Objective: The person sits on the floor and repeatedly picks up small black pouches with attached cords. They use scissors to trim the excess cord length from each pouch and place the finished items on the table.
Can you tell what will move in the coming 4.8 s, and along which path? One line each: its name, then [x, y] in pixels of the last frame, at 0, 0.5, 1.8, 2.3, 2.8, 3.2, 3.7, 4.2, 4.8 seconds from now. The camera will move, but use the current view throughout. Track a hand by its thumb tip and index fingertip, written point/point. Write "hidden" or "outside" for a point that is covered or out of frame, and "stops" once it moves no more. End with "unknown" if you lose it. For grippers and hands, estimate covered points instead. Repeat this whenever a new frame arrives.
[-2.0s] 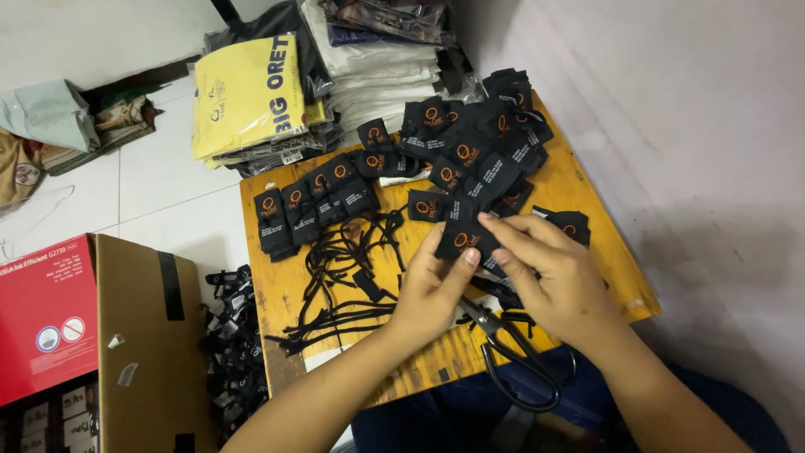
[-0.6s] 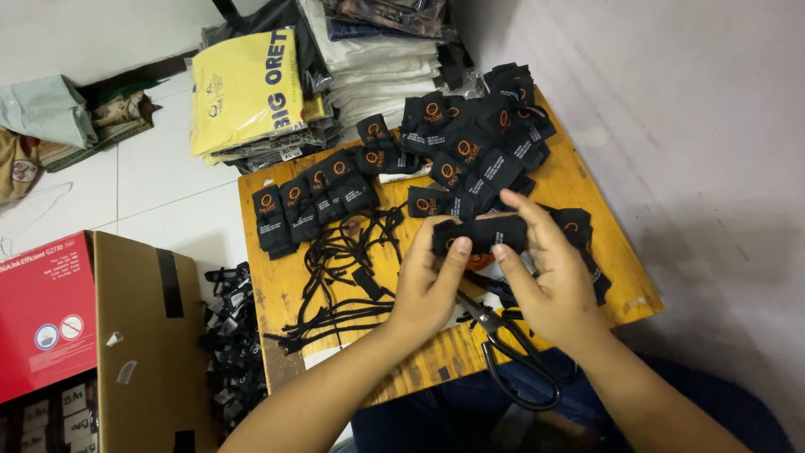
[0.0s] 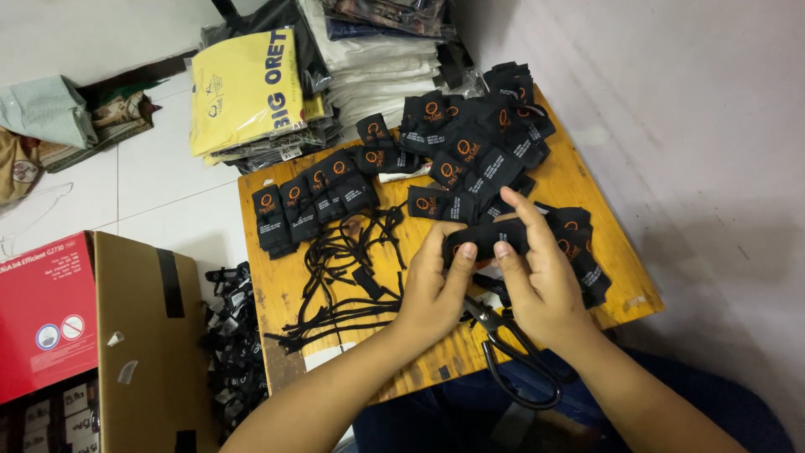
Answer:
stack of black labels with orange logo: [485, 240] [491, 242] [574, 271] [431, 341] [411, 372] [421, 401] [408, 400] [409, 379] [401, 383]
black cord: hidden hidden hidden [407, 380] [430, 343] [443, 363] [438, 390] [409, 389] [395, 390]
left hand: [466, 241]/[474, 241] [478, 244]/[486, 236] [325, 288]/[324, 283] [405, 353]/[409, 350] [404, 379]/[404, 395] [422, 413]/[426, 383] [411, 402]/[419, 392] [415, 385]/[389, 369] [392, 390]/[383, 379]
right hand: [503, 254]/[503, 197] [506, 246]/[508, 188] [583, 281]/[593, 262] [455, 350]/[450, 326] [442, 360]/[423, 324] [444, 372]/[427, 341] [449, 378]/[452, 387] [412, 413]/[422, 414] [414, 409]/[423, 410]

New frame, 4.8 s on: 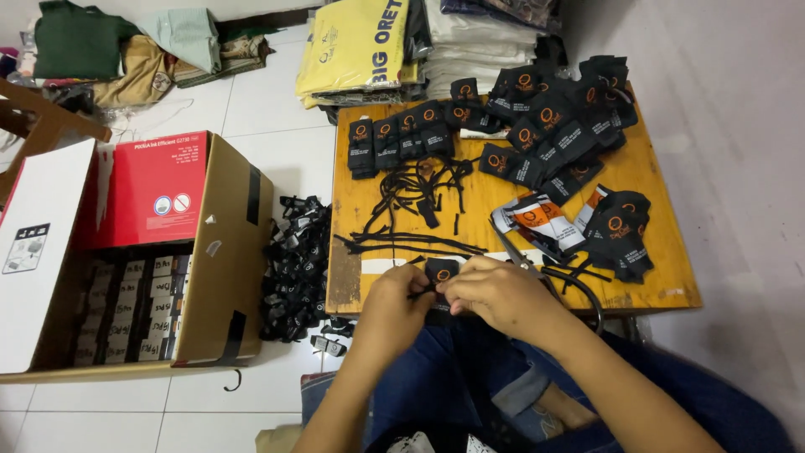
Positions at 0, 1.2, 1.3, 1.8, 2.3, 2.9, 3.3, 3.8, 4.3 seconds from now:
left hand: [431, 298]/[425, 287] [445, 306]/[433, 273] [447, 306]/[432, 274] [444, 299]/[433, 267] [444, 300]/[445, 281] [448, 298]/[443, 286] [453, 303]/[446, 288] [437, 299]/[434, 288] [440, 292]/[439, 290]
right hand: [450, 305]/[456, 311] [456, 288]/[450, 257] [457, 288]/[452, 257] [452, 282]/[441, 273] [451, 289]/[443, 279] [450, 289]/[443, 287] [452, 291]/[444, 291] [456, 279]/[454, 278] [450, 288]/[441, 285]

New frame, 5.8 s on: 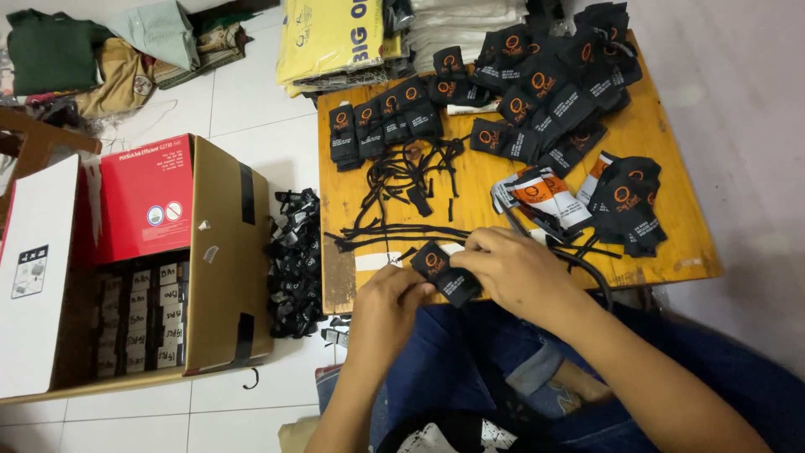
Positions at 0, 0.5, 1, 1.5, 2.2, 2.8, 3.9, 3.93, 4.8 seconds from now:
stack of black labels with orange logo: [445, 273] [449, 277] [447, 275] [446, 276] [446, 272] [457, 302] [454, 285] stops
left hand: [430, 286]/[424, 285] [443, 296]/[428, 298] [434, 296]/[428, 299] [439, 296]/[431, 297] [445, 278]/[444, 281] [448, 287]/[449, 274] [446, 284]/[452, 277] [447, 284]/[452, 278] [448, 285]/[446, 280]
right hand: [469, 258]/[456, 264] [473, 265]/[454, 264] [475, 255]/[461, 259] [485, 278]/[457, 269] [471, 284]/[462, 293] [456, 283]/[450, 280] [450, 280]/[456, 259] [450, 281]/[456, 261] [452, 274]/[456, 280]

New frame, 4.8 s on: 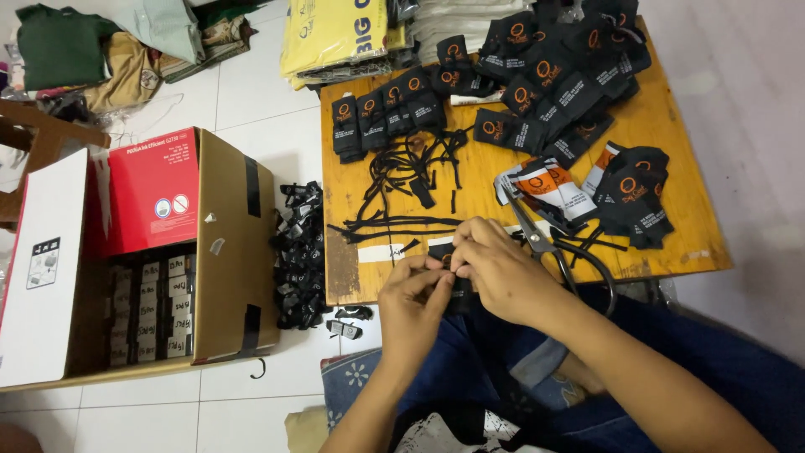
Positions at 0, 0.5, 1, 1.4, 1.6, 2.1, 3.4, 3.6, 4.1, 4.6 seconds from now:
stack of black labels with orange logo: [454, 278] [449, 274] [446, 276] [447, 275] [447, 274] [449, 271] [451, 267] [451, 267] [445, 262] [445, 269]
left hand: [451, 276]/[449, 271] [436, 267]/[441, 263] [434, 267]/[442, 266] [436, 270]/[443, 266] [436, 270]/[443, 266] [434, 265]/[445, 271] [436, 265]/[448, 268] [434, 263]/[448, 274] [427, 276]/[431, 286] [430, 284]/[436, 295]
right hand: [455, 265]/[460, 271] [456, 266]/[457, 267] [458, 269]/[453, 268] [458, 265]/[452, 266] [455, 271]/[456, 269] [458, 271]/[454, 262] [453, 269]/[459, 273] [452, 264]/[451, 268] [464, 251]/[465, 252] [463, 248]/[458, 243]

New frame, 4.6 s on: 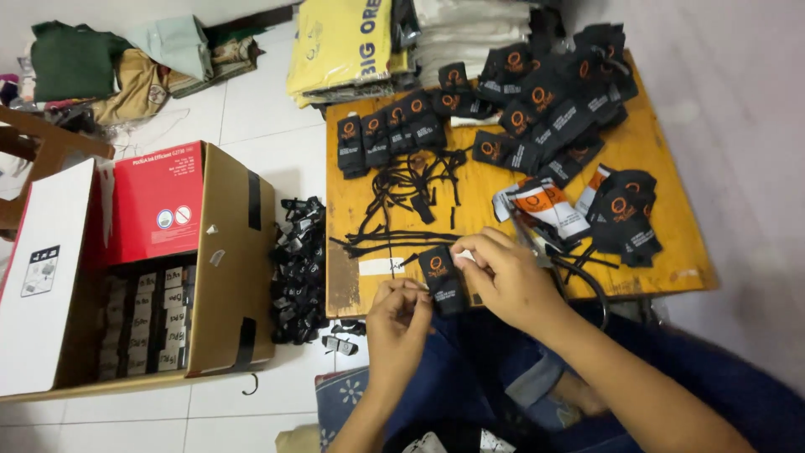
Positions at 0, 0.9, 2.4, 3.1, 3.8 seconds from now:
black-handled scissors: [553, 264] [567, 307] [505, 350] [504, 343] [519, 340]
left hand: [428, 294]/[432, 305] [429, 297]/[428, 298] [422, 289]/[432, 291] [422, 286]/[435, 295] [442, 285]/[439, 266]
right hand: [460, 259]/[456, 255] [590, 362]/[591, 256] [516, 390]/[500, 341] [512, 379]/[504, 337] [546, 389]/[515, 336]

